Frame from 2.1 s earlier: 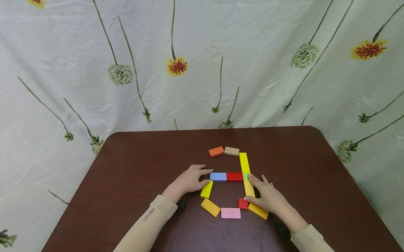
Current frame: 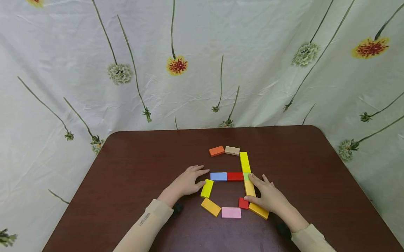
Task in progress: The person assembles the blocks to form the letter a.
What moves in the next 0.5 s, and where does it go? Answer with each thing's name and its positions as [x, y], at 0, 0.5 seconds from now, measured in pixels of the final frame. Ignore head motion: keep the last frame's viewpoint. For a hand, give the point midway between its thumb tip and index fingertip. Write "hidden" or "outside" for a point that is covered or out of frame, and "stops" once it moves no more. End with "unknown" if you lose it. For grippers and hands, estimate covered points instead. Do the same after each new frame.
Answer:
left hand: [199, 176] [199, 189]

